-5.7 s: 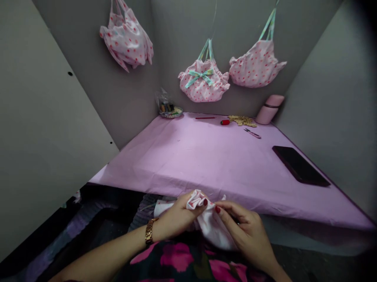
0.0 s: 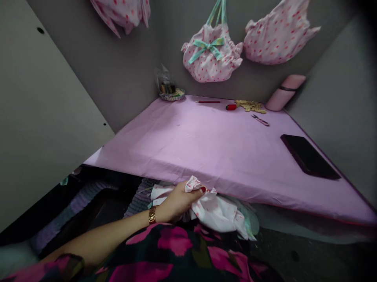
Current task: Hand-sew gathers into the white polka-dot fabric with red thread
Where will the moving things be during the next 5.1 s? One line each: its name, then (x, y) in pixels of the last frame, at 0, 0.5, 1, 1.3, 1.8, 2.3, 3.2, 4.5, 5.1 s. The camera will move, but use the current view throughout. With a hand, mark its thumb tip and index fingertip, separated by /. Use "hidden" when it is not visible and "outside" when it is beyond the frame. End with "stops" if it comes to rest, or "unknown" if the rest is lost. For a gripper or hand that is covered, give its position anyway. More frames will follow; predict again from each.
white polka-dot fabric: (214, 210) (213, 209) (213, 210) (206, 209) stops
needle with red thread: hidden hidden (265, 185) (215, 190) (208, 194) stops

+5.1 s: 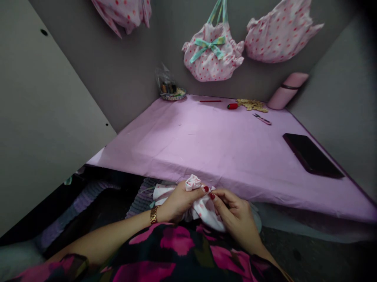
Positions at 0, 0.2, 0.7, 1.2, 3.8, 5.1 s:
needle with red thread: (210, 193) (211, 193) (213, 193) (212, 193) hidden (217, 204)
left hand: (209, 188)/(206, 193) (210, 189)/(206, 193) (211, 191)/(208, 194) (211, 191)/(209, 191) (216, 196)/(211, 193) (210, 190)/(207, 195)
right hand: (213, 197)/(207, 197) (213, 196)/(208, 197) (214, 194)/(213, 198) (213, 194)/(212, 199) (220, 193)/(215, 194) (217, 204)/(217, 214)

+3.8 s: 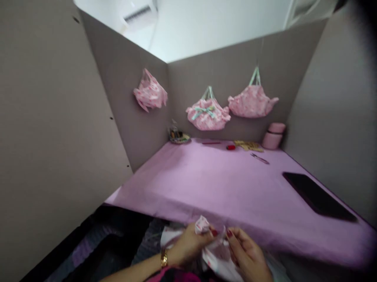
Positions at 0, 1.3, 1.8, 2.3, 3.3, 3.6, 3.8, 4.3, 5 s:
white polka-dot fabric: (216, 252) (215, 256) (216, 259) (218, 260) (218, 263) (217, 263) (217, 262) (211, 253) (213, 260)
needle with red thread: hidden (225, 247) (222, 239) (225, 237) (226, 238) (222, 239) (223, 239) (218, 256) (218, 238)
left hand: (221, 236)/(218, 235) (217, 230)/(215, 237) (217, 233)/(219, 237) (218, 236)/(218, 240) (221, 238)/(220, 243) (222, 240)/(220, 244) (222, 239)/(219, 244) (218, 230)/(212, 234) (218, 235)/(215, 239)
right hand: (226, 234)/(224, 237) (224, 246)/(227, 261) (225, 241)/(220, 235) (228, 239)/(225, 236) (229, 237)/(228, 242) (225, 241)/(223, 243) (225, 240)/(224, 245) (219, 253)/(222, 266) (222, 242)/(217, 240)

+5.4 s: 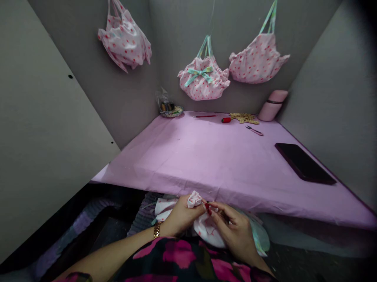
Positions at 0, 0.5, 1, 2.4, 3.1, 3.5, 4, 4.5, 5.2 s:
needle with red thread: (209, 205) (210, 207) (212, 209) (212, 211) (214, 210) (213, 211) (212, 210) (216, 210) (213, 209)
left hand: (210, 205)/(207, 207) (210, 206)/(207, 208) (211, 212)/(211, 211) (211, 212)/(209, 213) (211, 211)/(210, 212) (211, 208)/(209, 211) (211, 209)/(211, 210) (215, 211)/(214, 214) (214, 209)/(210, 210)
right hand: (213, 211)/(208, 206) (214, 211)/(210, 209) (213, 208)/(213, 209) (213, 212)/(211, 215) (217, 208)/(214, 204) (214, 212)/(212, 214) (214, 211)/(212, 212) (218, 208)/(218, 209) (214, 211)/(211, 210)

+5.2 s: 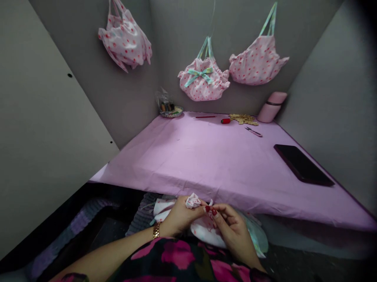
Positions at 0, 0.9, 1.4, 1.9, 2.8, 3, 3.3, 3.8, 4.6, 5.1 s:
white polka-dot fabric: (204, 227) (204, 227) (205, 228) (206, 228) (205, 227) (204, 227) (202, 225) (201, 223) (205, 221) (213, 226)
needle with red thread: (211, 209) (212, 211) (213, 211) (213, 209) (211, 208) (211, 208) (212, 209) (209, 218) (225, 231) (227, 206)
left hand: (212, 209)/(209, 210) (209, 208)/(207, 209) (208, 209)/(208, 210) (212, 210)/(212, 212) (210, 207)/(208, 210) (209, 208)/(209, 211) (209, 208)/(207, 211) (205, 201)/(209, 203) (204, 199)/(205, 200) (208, 207)/(208, 208)
right hand: (213, 211)/(210, 211) (214, 209)/(213, 208) (215, 209)/(212, 209) (214, 210)/(211, 207) (212, 210)/(210, 211) (211, 210)/(211, 213) (217, 212)/(216, 215) (210, 218)/(210, 221) (244, 251)/(241, 256) (227, 203)/(223, 201)

